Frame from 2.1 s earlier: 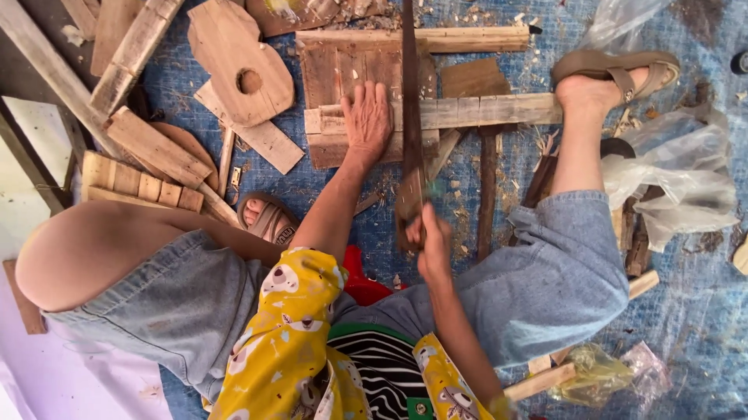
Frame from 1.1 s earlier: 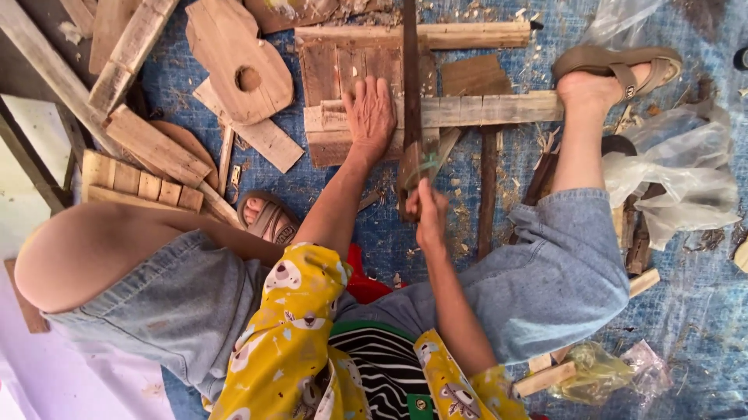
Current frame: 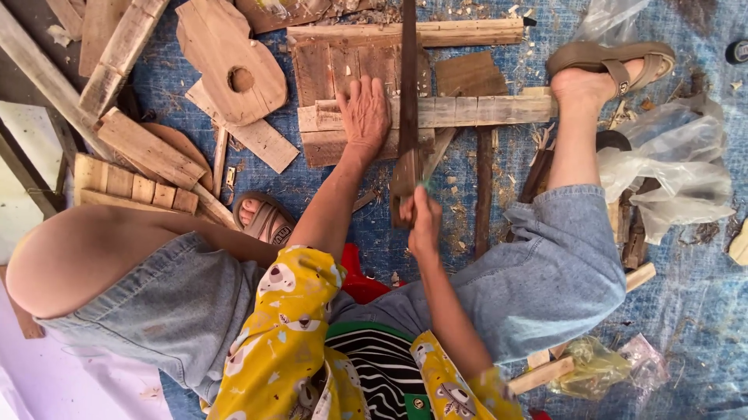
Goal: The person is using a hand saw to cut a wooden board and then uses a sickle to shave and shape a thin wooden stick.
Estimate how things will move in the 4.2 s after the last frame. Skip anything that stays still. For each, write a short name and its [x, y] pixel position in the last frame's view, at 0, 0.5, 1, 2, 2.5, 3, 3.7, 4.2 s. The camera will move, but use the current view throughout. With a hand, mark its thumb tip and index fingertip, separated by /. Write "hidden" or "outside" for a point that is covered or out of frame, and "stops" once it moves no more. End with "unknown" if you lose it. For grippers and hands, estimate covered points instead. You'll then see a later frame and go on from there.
hand saw with wooden handle: [408, 111] [410, 106] [409, 123] [478, 117] [499, 114] [543, 114] [546, 106] [545, 103]
long wooden board with saw notches: [435, 112] [436, 113] [435, 110] [441, 93] [447, 106] [427, 102] [459, 81] [473, 105]
left hand: [383, 97]/[378, 94] [385, 99]/[379, 96] [378, 89]/[376, 94] [404, 118]/[385, 84] [403, 115]/[389, 99] [369, 96]/[369, 98] [424, 146]/[448, 74] [444, 157]/[464, 91]
right hand: [424, 186]/[408, 212] [424, 180]/[408, 207] [422, 214]/[412, 236] [478, 205]/[455, 225] [489, 205]/[465, 222] [512, 214]/[484, 227] [509, 209]/[486, 224] [507, 206]/[481, 219]

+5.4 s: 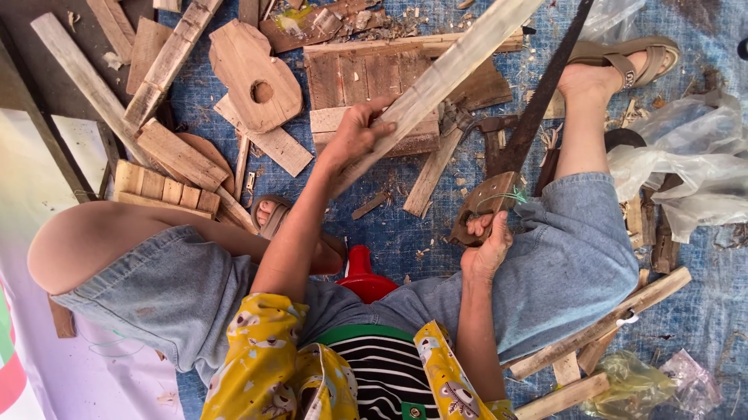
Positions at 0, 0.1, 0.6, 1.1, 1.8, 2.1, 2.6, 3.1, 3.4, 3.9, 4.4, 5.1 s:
hand saw with wooden handle: [533, 117] [535, 118] [480, 121] [364, 111] [360, 106] [363, 111] [362, 102] [364, 110] [367, 116] [365, 111] [362, 89] [378, 112]
long wooden board with saw notches: [432, 87] [427, 99] [418, 110] [410, 114] [408, 114] [409, 113] [412, 115] [409, 113] [410, 112] [408, 113] [411, 114] [416, 110]
left hand: [396, 131]/[402, 99] [389, 135]/[398, 109] [374, 124]/[364, 107] [363, 116]/[352, 116] [362, 114]/[353, 116] [365, 114]/[353, 115] [367, 117]/[354, 117] [365, 115]/[352, 115] [367, 115]/[353, 114] [366, 116]/[352, 115] [369, 116]/[354, 115] [372, 102]/[360, 100]
right hand: [508, 214]/[485, 228] [509, 214]/[486, 228] [469, 210]/[452, 230] [385, 206]/[389, 228] [379, 199]/[378, 221] [383, 210]/[384, 233] [378, 195]/[378, 219] [384, 208]/[384, 232] [385, 216]/[386, 241] [386, 205]/[385, 230] [382, 171]/[380, 198] [389, 193]/[387, 212]

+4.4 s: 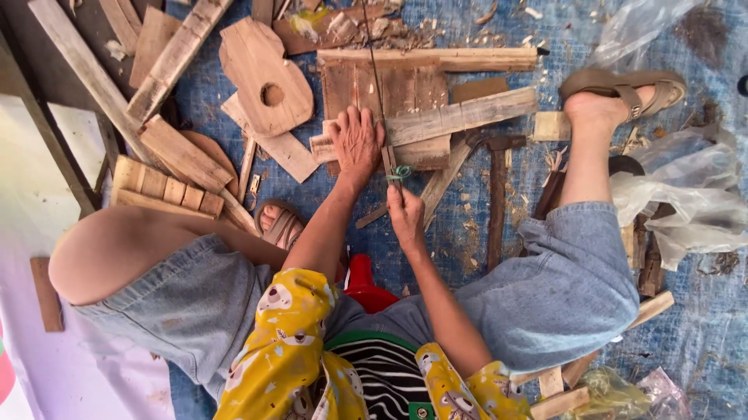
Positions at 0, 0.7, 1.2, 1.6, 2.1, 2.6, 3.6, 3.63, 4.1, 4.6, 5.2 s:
hand saw with wooden handle: [380, 99] [393, 123] [392, 109] [391, 114] [394, 144] [388, 108] [386, 90] [385, 82] [389, 87] [391, 134] [392, 110]
left hand: [382, 124]/[367, 123] [387, 111]/[374, 109] [387, 113]/[377, 113] [388, 123]/[374, 119] [390, 125]/[376, 126] [386, 123]/[376, 125] [387, 118]/[380, 119] [387, 119]/[380, 119] [387, 124]/[380, 126] stops
right hand: [395, 184]/[391, 211] [400, 206]/[397, 223] [398, 208]/[394, 219] [399, 211]/[395, 223] [402, 207]/[398, 230] [402, 207]/[396, 227] [400, 184]/[399, 211] [399, 180]/[398, 205] [400, 190]/[396, 216] [403, 224]/[396, 250] [396, 191]/[395, 217]

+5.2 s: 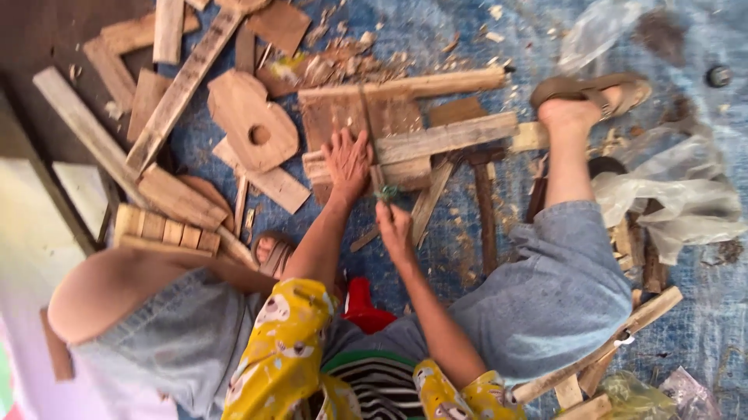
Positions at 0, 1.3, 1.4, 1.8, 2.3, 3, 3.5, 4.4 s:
hand saw with wooden handle: [369, 128] [363, 144] [369, 153] [475, 148] [510, 157] [490, 155] stops
long wooden board with saw notches: [411, 145] [411, 143] [411, 142] [413, 138] [405, 142] [380, 129] [360, 154] [367, 172]
left hand: [369, 145]/[362, 148] [366, 139]/[358, 142] [365, 137]/[358, 141] [385, 151]/[365, 134] [366, 153]/[360, 144] [322, 158]/[317, 154] [320, 148]/[312, 155] [330, 190]/[311, 198]
right hand: [380, 202]/[383, 227] [392, 229]/[390, 254] [403, 240]/[398, 263] [468, 231]/[449, 248] [487, 221]/[466, 235] [443, 211]/[448, 218] [459, 211]/[460, 216] [439, 188]/[442, 180]

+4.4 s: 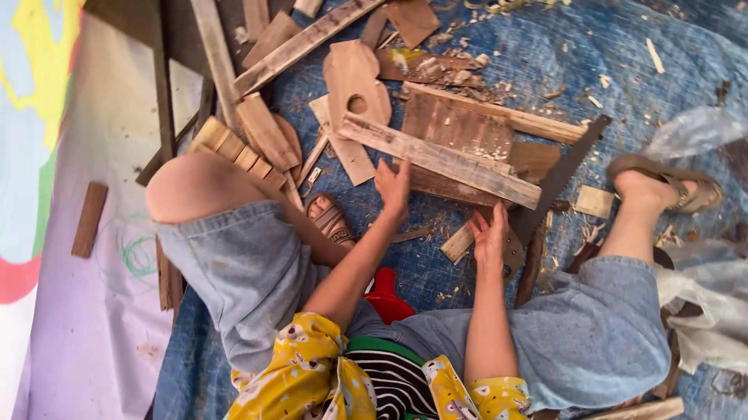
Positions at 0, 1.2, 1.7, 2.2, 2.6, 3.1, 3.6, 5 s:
long wooden board with saw notches: [441, 161] [456, 151] [456, 151] [456, 151] [444, 151] [564, 146] [558, 144] [558, 144]
thin wooden stick: [312, 160] [312, 160] [339, 129] [303, 114] [188, 81] [237, 21] [445, 61] [479, 127]
flat pale wooden slat: [345, 146] [345, 146] [345, 146] [276, 103] [311, 108] stops
left hand: [409, 158]/[383, 160] [321, 63]/[322, 72] [312, 59]/[313, 71] [301, 60]/[303, 74] [166, 34]/[177, 33] outside [497, 57]/[508, 44] [498, 137]/[512, 128]
right hand: [501, 201]/[501, 198] [620, 273]/[623, 266] [589, 343]/[582, 342] [635, 209]/[657, 187] [514, 204]/[524, 190] [535, 220]/[571, 217] [694, 351]/[704, 350] [618, 378]/[613, 321]

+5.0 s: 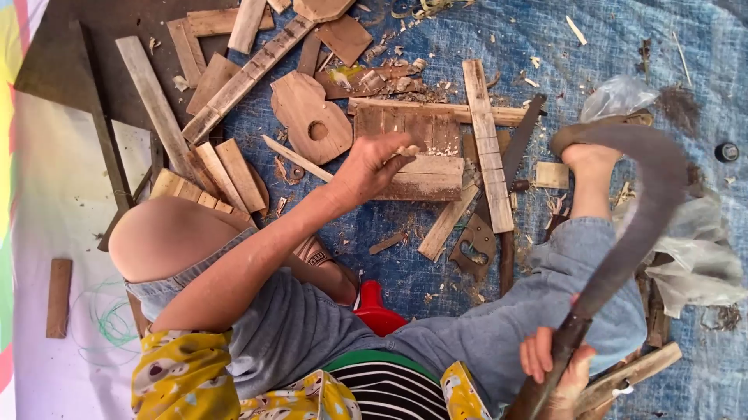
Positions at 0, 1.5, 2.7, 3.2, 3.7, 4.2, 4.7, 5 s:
curved sickle: [619, 257] [523, 217] [433, 215] [435, 213] [441, 211] [424, 223] [423, 223] [437, 215]
thin wooden stick: [403, 152] [399, 162] [406, 173] [410, 174] [413, 178] [406, 177] [404, 178] [414, 180]
left hand: [412, 159]/[420, 149] [406, 171]/[412, 165] [407, 177]/[412, 176] [409, 179]/[412, 178] [409, 183]/[418, 180] [405, 182]/[417, 176] [401, 184]/[416, 176] [410, 186]/[421, 177]
right hand: [592, 351]/[575, 296] [532, 245]/[514, 196] [419, 212]/[410, 219] [421, 209]/[412, 226] [426, 218]/[417, 241] [409, 216]/[430, 169] [407, 219]/[425, 171] [419, 221]/[431, 175]

